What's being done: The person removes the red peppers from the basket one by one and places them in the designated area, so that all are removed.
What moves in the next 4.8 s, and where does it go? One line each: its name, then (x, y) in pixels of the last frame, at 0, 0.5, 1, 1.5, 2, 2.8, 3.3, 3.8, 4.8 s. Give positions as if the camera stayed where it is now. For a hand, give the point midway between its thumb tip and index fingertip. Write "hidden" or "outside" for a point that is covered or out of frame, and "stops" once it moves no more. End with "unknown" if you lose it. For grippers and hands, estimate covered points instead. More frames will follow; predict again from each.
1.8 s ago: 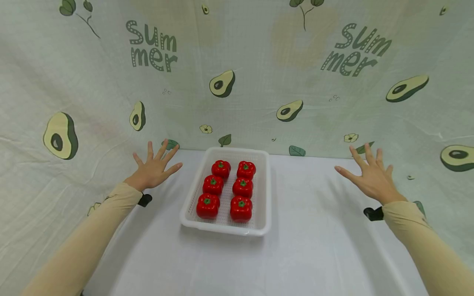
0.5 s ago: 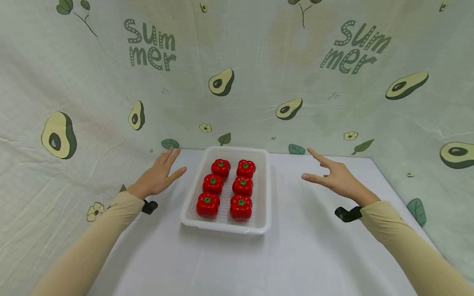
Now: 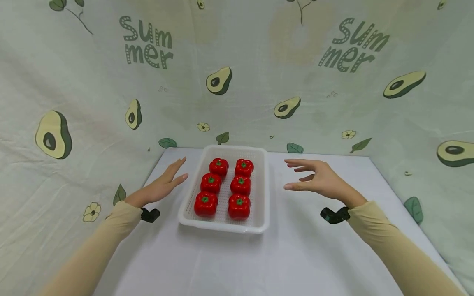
left hand: (185, 168) (185, 176) (189, 182) (193, 182) stops
right hand: (289, 175) (272, 179) (254, 186) (244, 197) (239, 204) (236, 209) (235, 210) (234, 210) (233, 201)

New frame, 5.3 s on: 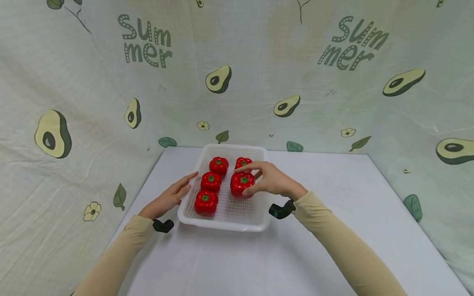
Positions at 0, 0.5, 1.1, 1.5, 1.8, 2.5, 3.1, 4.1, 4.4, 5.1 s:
red bell pepper: (242, 184) (256, 168) (271, 158) (279, 156) (282, 158) (286, 166) (286, 169) stops
right hand: (241, 184) (255, 166) (272, 154) (280, 151) (284, 153) (289, 160) (289, 164) (289, 164) (289, 163) (292, 159)

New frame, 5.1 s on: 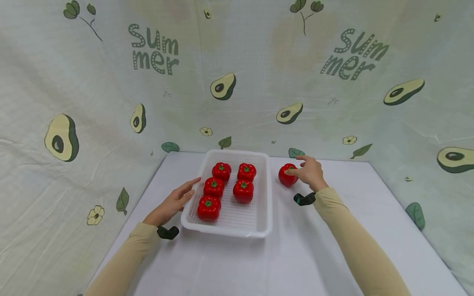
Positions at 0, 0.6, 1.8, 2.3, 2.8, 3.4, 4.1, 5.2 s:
right hand: (295, 165) (277, 163) (242, 179) (239, 182) (238, 186) (237, 187) (237, 188) (237, 183)

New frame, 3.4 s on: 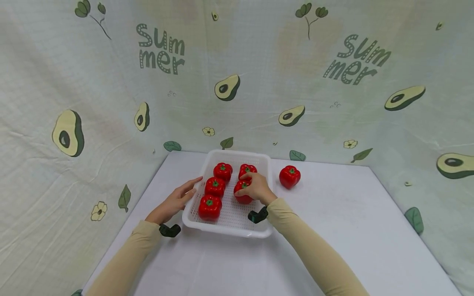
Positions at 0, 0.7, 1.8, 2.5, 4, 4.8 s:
red bell pepper: (244, 192) (243, 193) (244, 188) (247, 181) (295, 159) (311, 164)
right hand: (239, 187) (239, 188) (239, 183) (244, 176) (295, 152) (312, 156)

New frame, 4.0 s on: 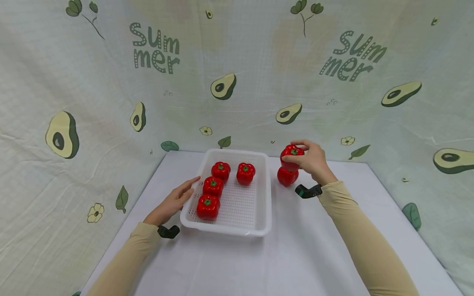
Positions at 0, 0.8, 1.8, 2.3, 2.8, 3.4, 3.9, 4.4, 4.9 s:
red bell pepper: (292, 157) (307, 162) (309, 173) (307, 178) stops
right hand: (292, 150) (309, 154) (314, 166) (312, 172) (311, 174) (312, 173) (312, 174) (314, 170) (303, 158)

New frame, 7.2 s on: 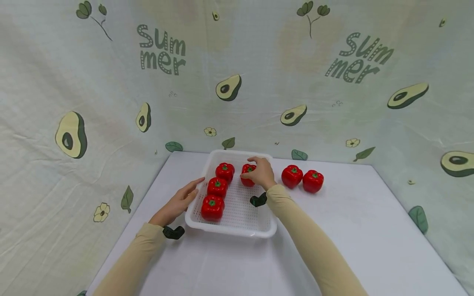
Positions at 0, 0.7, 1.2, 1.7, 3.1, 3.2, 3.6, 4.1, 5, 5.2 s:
red bell pepper: (249, 175) (248, 175) (248, 175) (248, 174) (250, 172) (250, 171) (253, 170) (258, 166) (284, 162) (289, 162)
right hand: (246, 169) (245, 170) (246, 170) (246, 169) (247, 166) (247, 166) (250, 164) (255, 161) (281, 156) (288, 156)

